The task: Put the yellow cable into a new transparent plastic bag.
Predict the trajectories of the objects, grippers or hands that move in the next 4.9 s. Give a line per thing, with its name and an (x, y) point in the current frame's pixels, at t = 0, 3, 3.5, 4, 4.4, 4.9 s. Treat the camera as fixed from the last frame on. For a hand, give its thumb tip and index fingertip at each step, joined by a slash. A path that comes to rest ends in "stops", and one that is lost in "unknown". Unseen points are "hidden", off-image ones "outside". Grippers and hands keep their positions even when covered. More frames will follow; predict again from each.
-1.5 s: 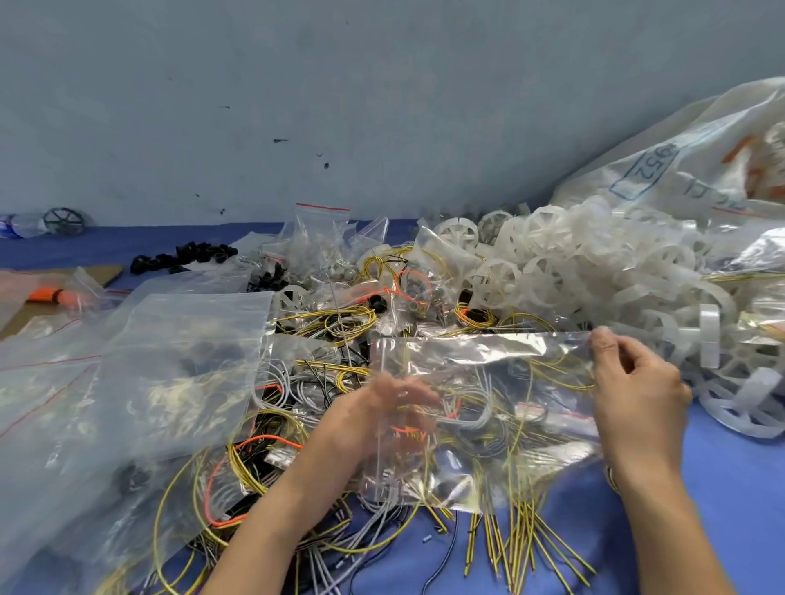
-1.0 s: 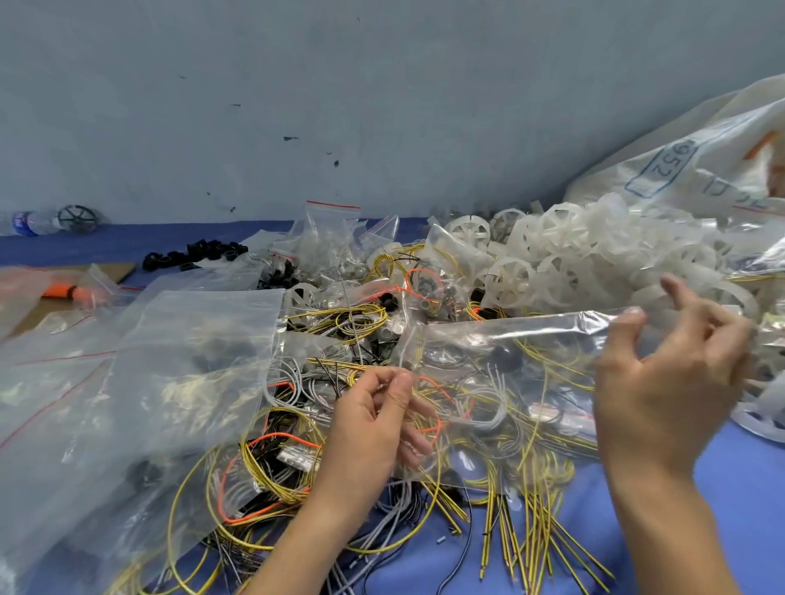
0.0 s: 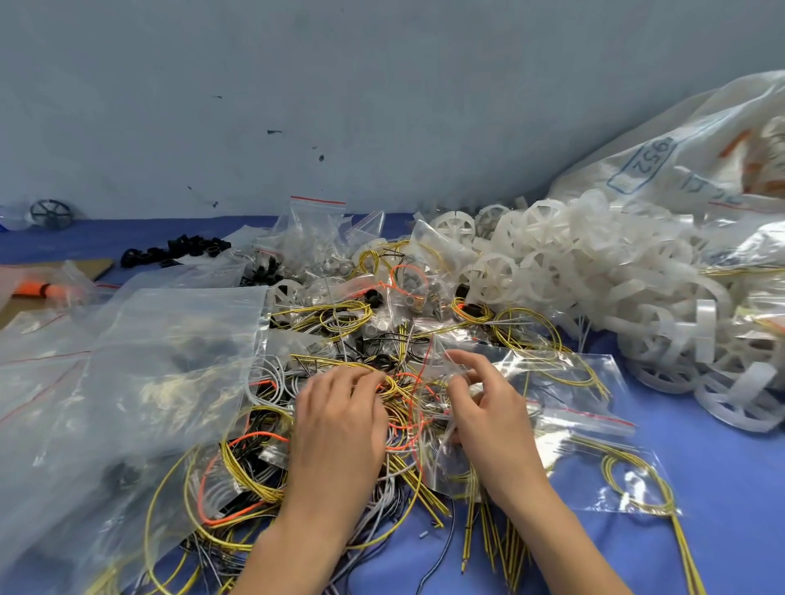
transparent zip bag: (540, 432) (534, 395) (543, 405) (408, 430) (421, 429) (450, 414)
coiled yellow cable: (383, 388) hidden hidden (453, 477) (476, 469) (533, 457)
right hand: (454, 378)/(441, 354) (394, 364)/(366, 353) (410, 354)/(382, 343) (467, 333)/(446, 324) (483, 347)/(500, 324) (553, 328)/(546, 315)

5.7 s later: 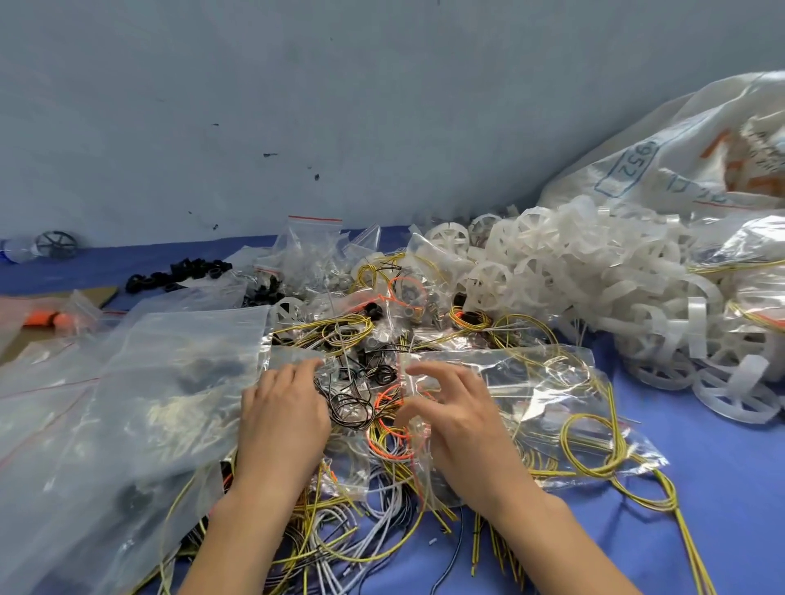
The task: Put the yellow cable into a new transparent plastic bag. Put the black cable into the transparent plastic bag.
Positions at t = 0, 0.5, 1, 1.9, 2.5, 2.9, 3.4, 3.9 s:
transparent zip bag: (515, 420) (526, 423) stops
coiled light grey cable: hidden (278, 322) (404, 413) (397, 394) (400, 389) (404, 395) (389, 394) (398, 390)
left hand: (313, 389)/(318, 353) (273, 343)/(258, 316) (393, 389)/(406, 375) (371, 376)/(377, 363) (381, 364)/(402, 369) (391, 372)/(414, 384) (376, 366)/(389, 366) (380, 365)/(395, 357)
right hand: (439, 422)/(401, 421) (435, 401)/(410, 397) (456, 349)/(417, 353) (426, 390)/(407, 373) (394, 412)/(381, 408) (395, 415)/(415, 423) (408, 422)/(410, 373) (428, 403)/(420, 408)

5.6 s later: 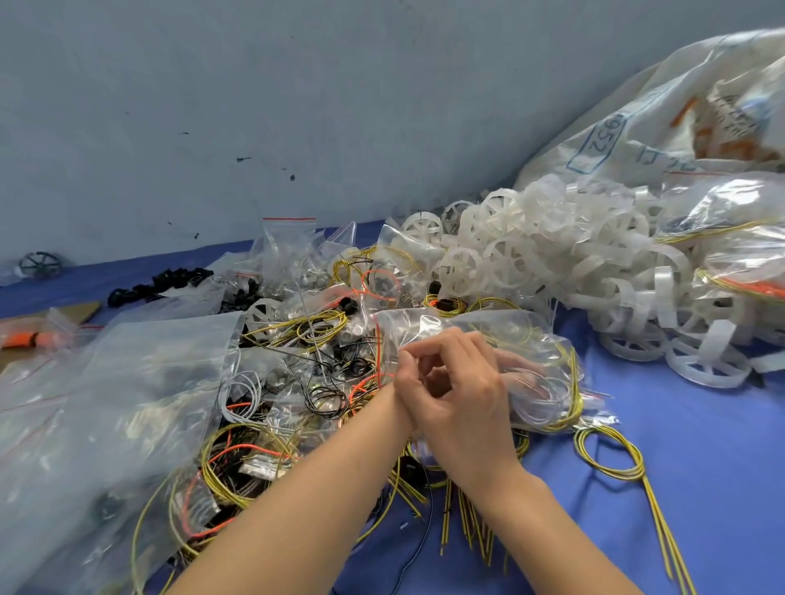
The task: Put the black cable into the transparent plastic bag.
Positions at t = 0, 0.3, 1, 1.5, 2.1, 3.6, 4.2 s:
transparent zip bag: (485, 374) (477, 374) (488, 374) (487, 376) (470, 384) (459, 381) (459, 381)
coiled yellow cable: (554, 400) (546, 402) (548, 403) (545, 405) (534, 406) (527, 406) (527, 406)
coiled black cable: (324, 399) (324, 399) (317, 408) (312, 415) (281, 340) (334, 375) (331, 364)
right hand: (406, 357)/(410, 361) (411, 353)/(414, 357) (451, 334)/(447, 346) (446, 337)/(442, 349) (396, 368)/(396, 376) (394, 370)/(388, 381) (335, 412)/(331, 434)

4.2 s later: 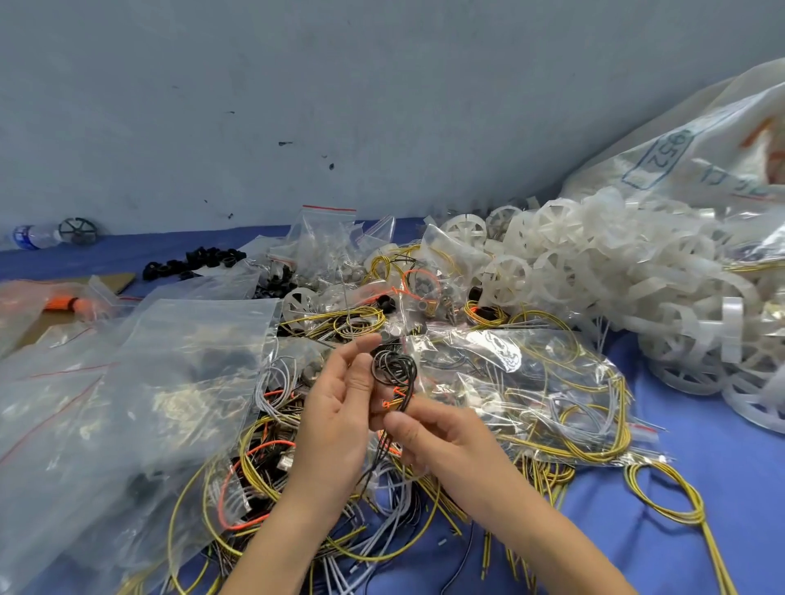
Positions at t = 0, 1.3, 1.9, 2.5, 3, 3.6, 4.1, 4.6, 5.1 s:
transparent zip bag: (518, 396) (518, 396) (525, 399) (526, 387) (543, 406) (543, 411) (533, 417) stops
coiled yellow cable: (596, 436) (596, 436) (599, 435) (600, 435) (626, 459) (618, 466) stops
coiled light grey cable: (584, 420) (584, 420) (589, 420) (591, 424) (612, 446) (604, 454) (594, 450) stops
coiled black cable: (392, 368) (456, 360) (390, 344) (499, 384) (605, 422) (611, 445) (590, 442) stops
left hand: (368, 359)/(387, 343) (425, 396)/(435, 371) (358, 370)/(363, 352) (425, 388)/(443, 407) (440, 341)/(484, 393) (441, 378)/(468, 373) (385, 370)/(406, 364) stops
right hand: (384, 416)/(376, 438) (434, 376)/(429, 380) (437, 398)/(436, 363) (438, 391)/(437, 361) (444, 390)/(438, 363) (451, 383)/(442, 369) (429, 397)/(418, 394) (431, 400)/(418, 400) (437, 395)/(425, 381)

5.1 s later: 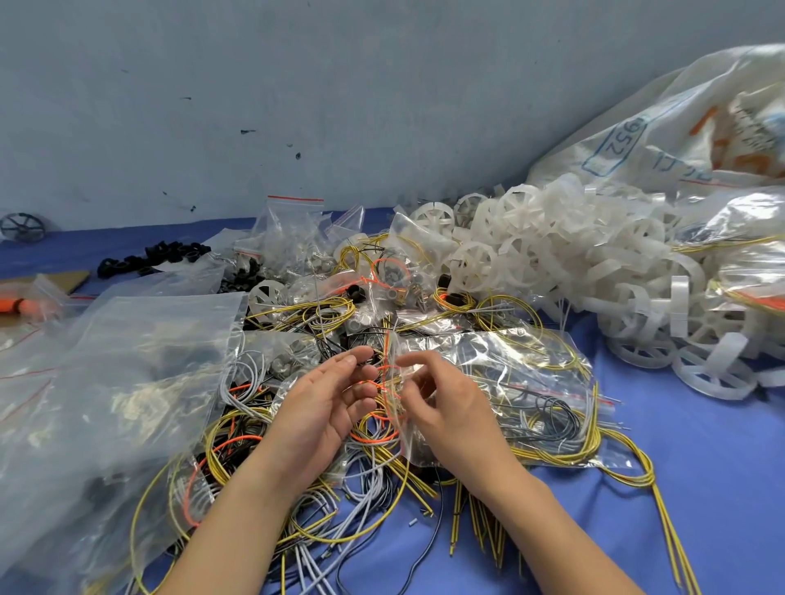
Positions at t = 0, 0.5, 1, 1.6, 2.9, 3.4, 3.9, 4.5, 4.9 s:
transparent zip bag: (497, 399) (538, 386) (540, 394) (534, 390) (521, 386) (534, 383) (516, 393) (499, 405) (496, 407)
coiled yellow cable: (570, 439) (588, 442) (593, 446) (591, 444) (599, 444) (609, 441) (587, 449) (573, 448) (570, 449)
coiled light grey cable: (552, 427) (573, 429) (576, 429) (571, 428) (585, 431) (597, 431) (574, 437) (556, 436) (553, 437)
coiled black cable: (552, 418) (571, 425) (573, 420) (570, 419) (584, 424) (592, 425) (568, 428) (552, 428) (550, 431)
small round black plastic part: hidden (418, 463) (418, 470) (433, 474) hidden hidden (560, 429) (546, 429) (546, 429)
left hand: (355, 359)/(375, 351) (365, 362)/(385, 357) (432, 470)/(449, 441) (461, 476)/(456, 459) (454, 385)/(480, 396) unknown
right hand: (406, 380)/(394, 367) (500, 330)/(504, 309) (498, 333)/(499, 313) (468, 338)/(457, 329) (445, 352)/(442, 338) (442, 353)/(436, 334) (433, 362)/(428, 344) (406, 388)/(395, 393) (421, 393)/(408, 403)

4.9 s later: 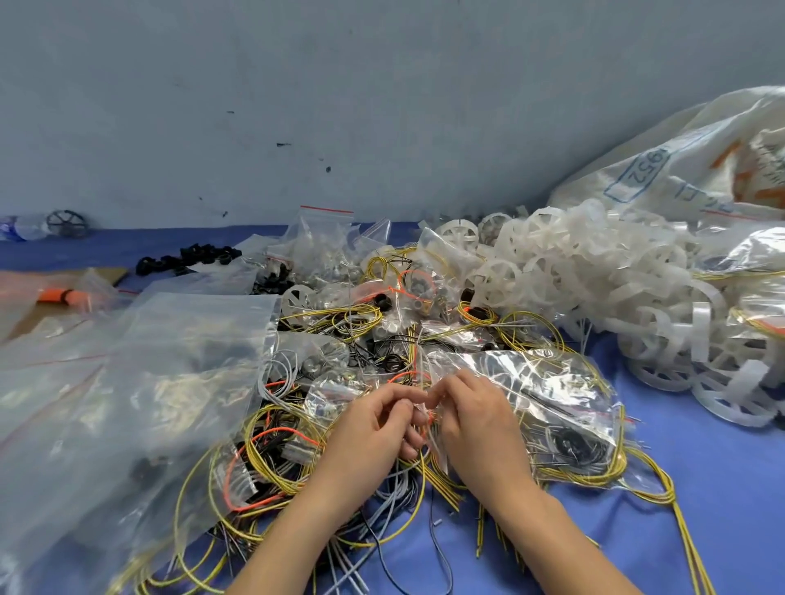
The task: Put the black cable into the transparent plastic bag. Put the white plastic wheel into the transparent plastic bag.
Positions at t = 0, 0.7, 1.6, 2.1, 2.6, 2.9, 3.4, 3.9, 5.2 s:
transparent zip bag: (521, 417) (523, 416) (525, 415) (551, 410) (545, 409) (540, 410) (541, 409) (549, 413) (492, 434)
coiled yellow cable: (594, 461) (594, 462) (595, 464) (606, 459) (607, 458) (604, 462) (609, 463) (616, 464) (580, 470)
coiled light grey cable: (577, 449) (579, 450) (579, 451) (584, 446) (589, 445) (585, 447) (588, 448) (596, 450) hidden
coiled black cable: (574, 443) (575, 444) (576, 445) (578, 440) (583, 439) (579, 440) (584, 442) (597, 445) hidden
small round black plastic part: (569, 442) (569, 442) (572, 444) (574, 439) (575, 439) (574, 439) (581, 443) (590, 444) hidden
white plastic wheel: (493, 281) (493, 281) (493, 281) (506, 279) (447, 271) (417, 350) (454, 378) (448, 374) (492, 436)
left hand: (406, 401)/(431, 399) (405, 400)/(429, 399) (407, 402)/(431, 401) (509, 296)/(506, 255) (474, 252)/(445, 253) (402, 333)/(439, 340) (441, 377)/(457, 384) (456, 367)/(447, 384) (497, 404)/(512, 397)
right hand: (448, 400)/(434, 408) (450, 409)/(442, 423) (474, 405)/(463, 418) (477, 400)/(466, 406) (482, 402)/(469, 406) (477, 396)/(470, 408) (480, 389)/(473, 403) (475, 382)/(467, 402) (514, 324)/(491, 299)

